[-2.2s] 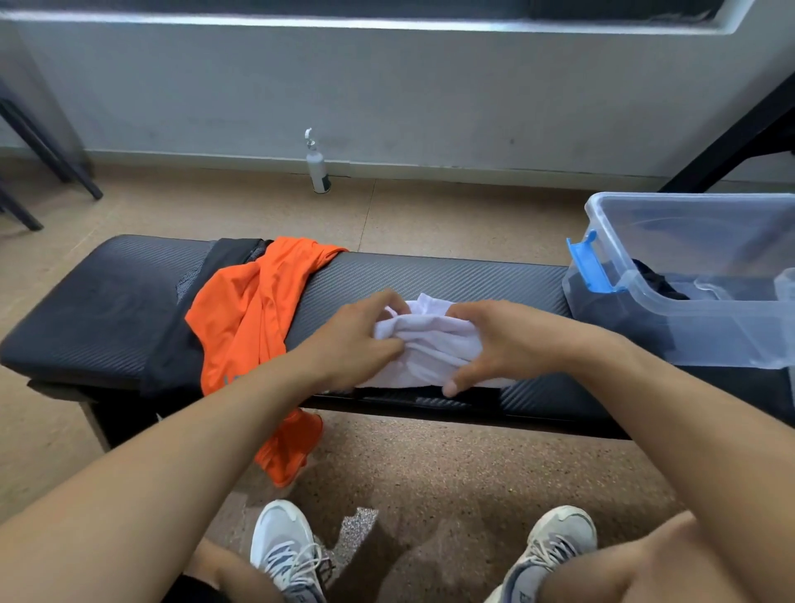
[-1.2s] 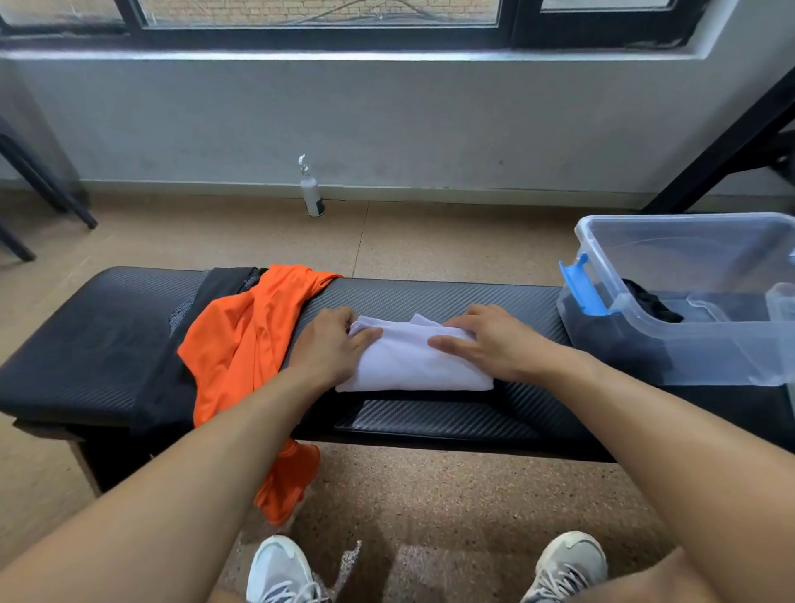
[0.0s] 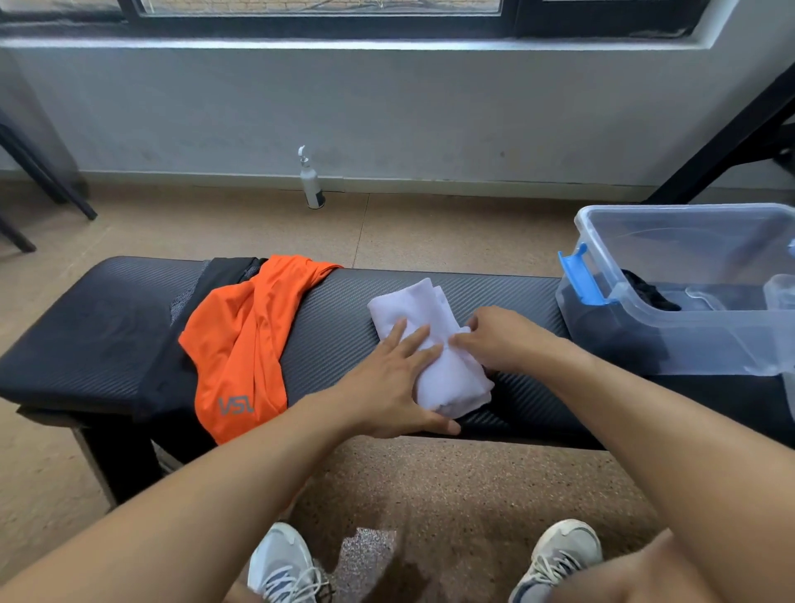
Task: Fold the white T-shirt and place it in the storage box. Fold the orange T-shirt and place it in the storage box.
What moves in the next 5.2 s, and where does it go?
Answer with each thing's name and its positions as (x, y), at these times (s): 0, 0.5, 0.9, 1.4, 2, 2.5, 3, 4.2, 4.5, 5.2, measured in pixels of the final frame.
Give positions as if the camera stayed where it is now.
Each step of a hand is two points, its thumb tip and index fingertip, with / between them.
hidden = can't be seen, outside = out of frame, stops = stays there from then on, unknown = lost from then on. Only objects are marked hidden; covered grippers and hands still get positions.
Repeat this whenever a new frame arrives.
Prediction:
white T-shirt: (432, 344) (451, 360) (547, 231) (706, 248) (647, 292) (633, 319) (635, 304) stops
orange T-shirt: (245, 346) (245, 346) (245, 346) (245, 346) (245, 346) (245, 346) (245, 346) (245, 346) (258, 373) (347, 367)
left hand: (461, 425)/(438, 337) (436, 330)/(426, 305) (504, 228)/(491, 194) (639, 266)/(618, 205) (642, 284)/(615, 219) (629, 285)/(594, 218) (577, 273)/(546, 224) (262, 293)/(257, 260) (236, 311)/(216, 321) (346, 273)/(325, 287)
right hand: (453, 341)/(469, 346) (448, 341)/(452, 333) (554, 211)/(570, 191) (729, 233)/(728, 228) (641, 279)/(655, 279) (636, 322)/(591, 261) (643, 303)/(625, 235) (341, 340)/(325, 275) (361, 373)/(344, 319) (375, 363)/(371, 319)

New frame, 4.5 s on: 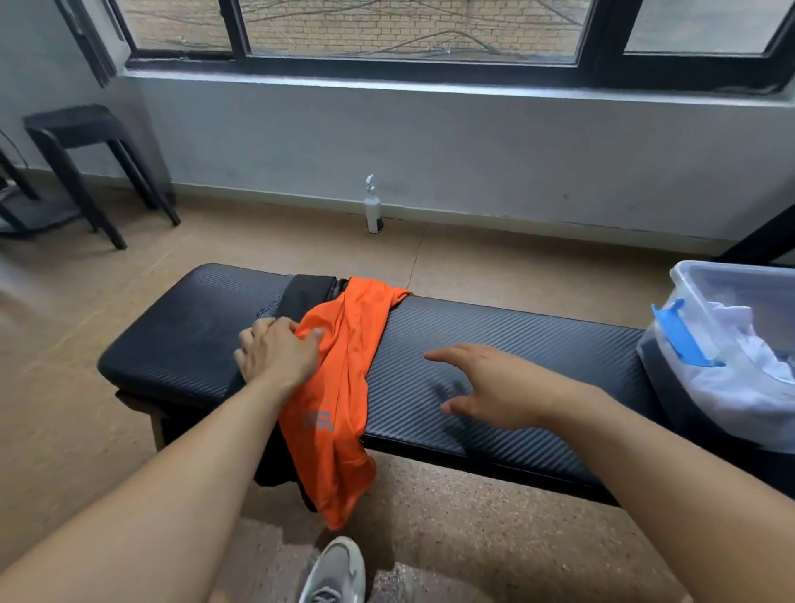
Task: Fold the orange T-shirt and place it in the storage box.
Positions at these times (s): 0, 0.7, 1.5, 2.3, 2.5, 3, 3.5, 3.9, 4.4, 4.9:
orange T-shirt: (333, 388) (442, 395) (487, 384) (499, 380) (484, 383) (491, 407) (470, 409) (465, 403) (475, 420) (487, 424)
left hand: (318, 326)/(297, 333) (443, 304)/(422, 316) (420, 329)/(415, 326) (400, 351)/(370, 361) (382, 295)/(360, 303) (455, 311)/(451, 323) (430, 308)/(415, 293) (401, 291)/(408, 307) (457, 308)/(467, 315) (479, 318)/(484, 321)
right hand: (440, 403)/(424, 346) (458, 395)/(449, 350) (571, 301)/(577, 302) (616, 271)/(608, 270) (508, 319)/(522, 318) (464, 349)/(462, 334) (468, 402)/(476, 402) (489, 302)/(489, 305) (479, 329)/(474, 319) (466, 333)/(479, 332)

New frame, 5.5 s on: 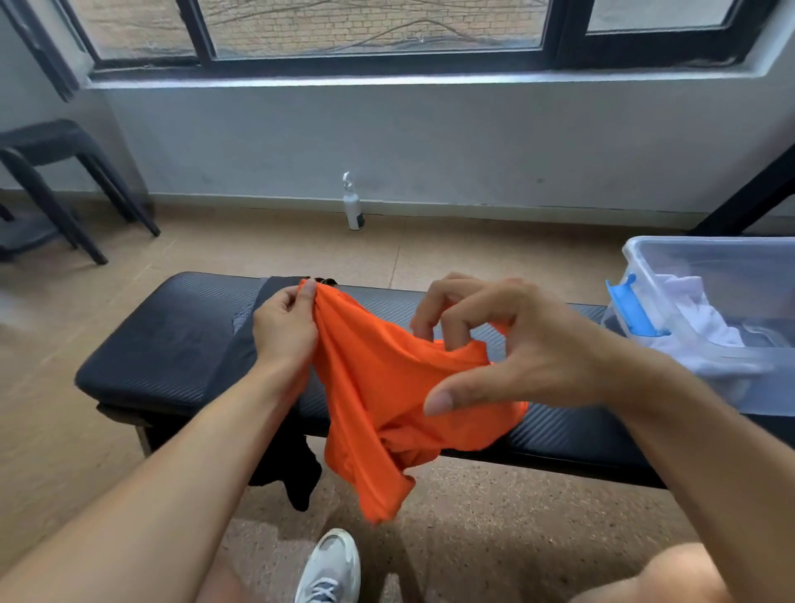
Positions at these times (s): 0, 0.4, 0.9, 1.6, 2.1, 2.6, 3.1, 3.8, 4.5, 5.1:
orange T-shirt: (395, 392) (418, 391) (451, 402) (453, 391) (414, 405) (425, 401) (416, 398) (473, 307) (471, 358) (457, 428)
left hand: (306, 275)/(318, 289) (290, 270)/(309, 290) (301, 247)/(323, 285) (325, 226)/(331, 249) (306, 204)/(313, 225) (307, 212)/(314, 232) (300, 204)/(308, 228) (337, 93)/(329, 114) (338, 339)/(335, 346) (352, 445)/(328, 457)
right hand: (426, 410)/(482, 372) (507, 309)/(553, 309) (570, 383)/(541, 337) (611, 346)/(627, 306) (602, 342)/(595, 336) (626, 304)/(600, 302) (593, 344)/(574, 308) (656, 38)/(650, 49) (588, 340)/(599, 359) (549, 480)/(557, 476)

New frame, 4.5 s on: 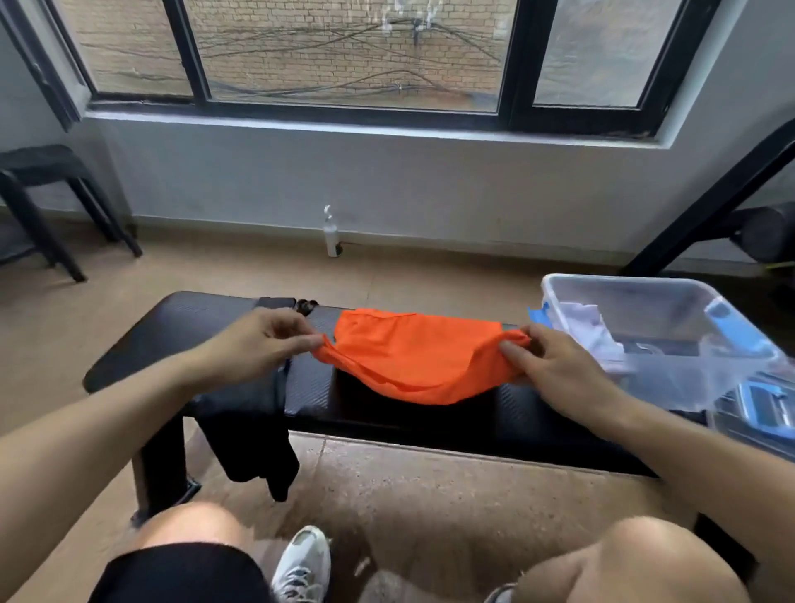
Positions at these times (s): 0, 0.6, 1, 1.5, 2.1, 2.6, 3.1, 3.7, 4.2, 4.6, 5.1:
orange T-shirt: (420, 356) (411, 409) (403, 409) (400, 405) (400, 407) (410, 399) (424, 402) (421, 378) (415, 369) stops
left hand: (326, 338)/(322, 347) (332, 423)/(312, 434) (330, 351)/(320, 366) (322, 339)/(318, 351) (321, 335)/(316, 346) (355, 339)/(335, 322) (370, 363)/(360, 344) (355, 326)/(344, 330) (403, 367)/(387, 328) (352, 339)/(339, 307) (375, 353)/(357, 325)
right hand: (501, 344)/(507, 357) (473, 444)/(482, 443) (470, 353)/(471, 363) (463, 345)/(470, 351) (460, 339)/(472, 357) (468, 331)/(472, 331) (465, 371)/(496, 368) (477, 335)/(492, 323) (472, 350)/(484, 302) (473, 350)/(489, 302) (471, 312)/(469, 313)

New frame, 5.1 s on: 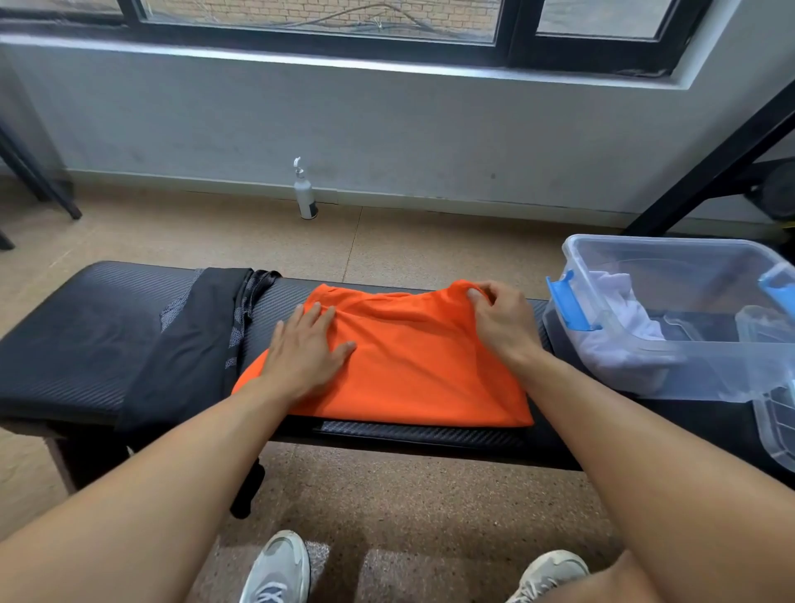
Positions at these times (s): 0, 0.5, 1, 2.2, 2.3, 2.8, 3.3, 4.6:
orange T-shirt: (400, 357) (402, 354) (400, 360) (368, 374) (366, 368) (345, 353) (337, 348) (410, 384)
left hand: (352, 338)/(329, 303) (358, 338)/(326, 300) (375, 345)/(345, 298) (357, 315)/(363, 317) (343, 302)/(350, 302) (321, 337)/(289, 291) (280, 312)/(253, 284) (370, 380)/(381, 357)
right hand: (473, 286)/(469, 286) (477, 276)/(467, 294) (465, 312)/(487, 329) (385, 337)/(382, 286) (384, 343)/(381, 304) (367, 411)/(357, 362) (343, 447)/(329, 368) (459, 358)/(455, 363)

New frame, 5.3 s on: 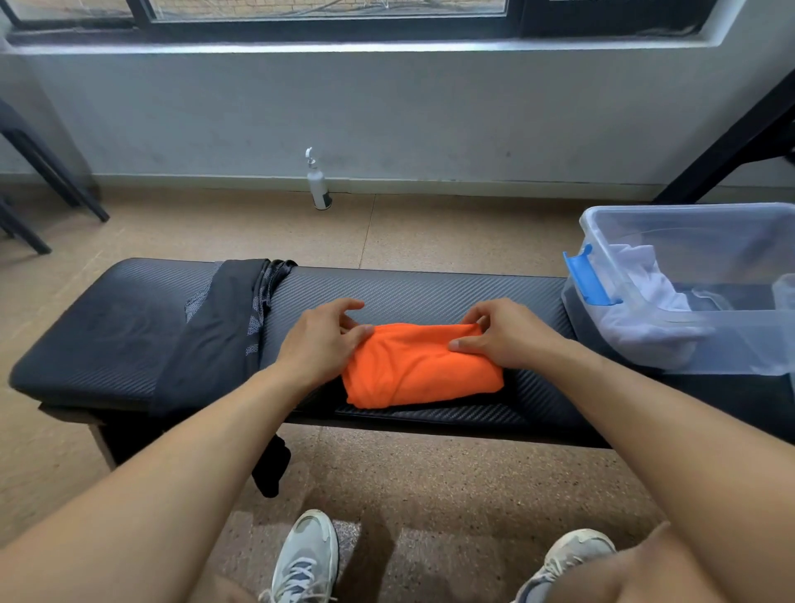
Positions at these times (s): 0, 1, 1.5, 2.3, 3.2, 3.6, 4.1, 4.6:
orange T-shirt: (420, 364) (446, 389) (439, 360) (468, 337) (729, 267) (729, 299) (731, 306) (728, 320)
left hand: (374, 324)/(364, 301) (418, 353)/(412, 314) (409, 318)/(390, 277) (454, 293)/(461, 296) (709, 272)/(666, 208) (701, 276)/(671, 214) (697, 276)/(673, 217) (694, 276)/(671, 219)
right hand: (446, 345)/(461, 326) (425, 377)/(445, 373) (440, 337)/(437, 318) (461, 313)/(458, 257) (743, 265)/(751, 239) (777, 285)/(761, 263) (736, 287)/(693, 270) (709, 331)/(716, 295)

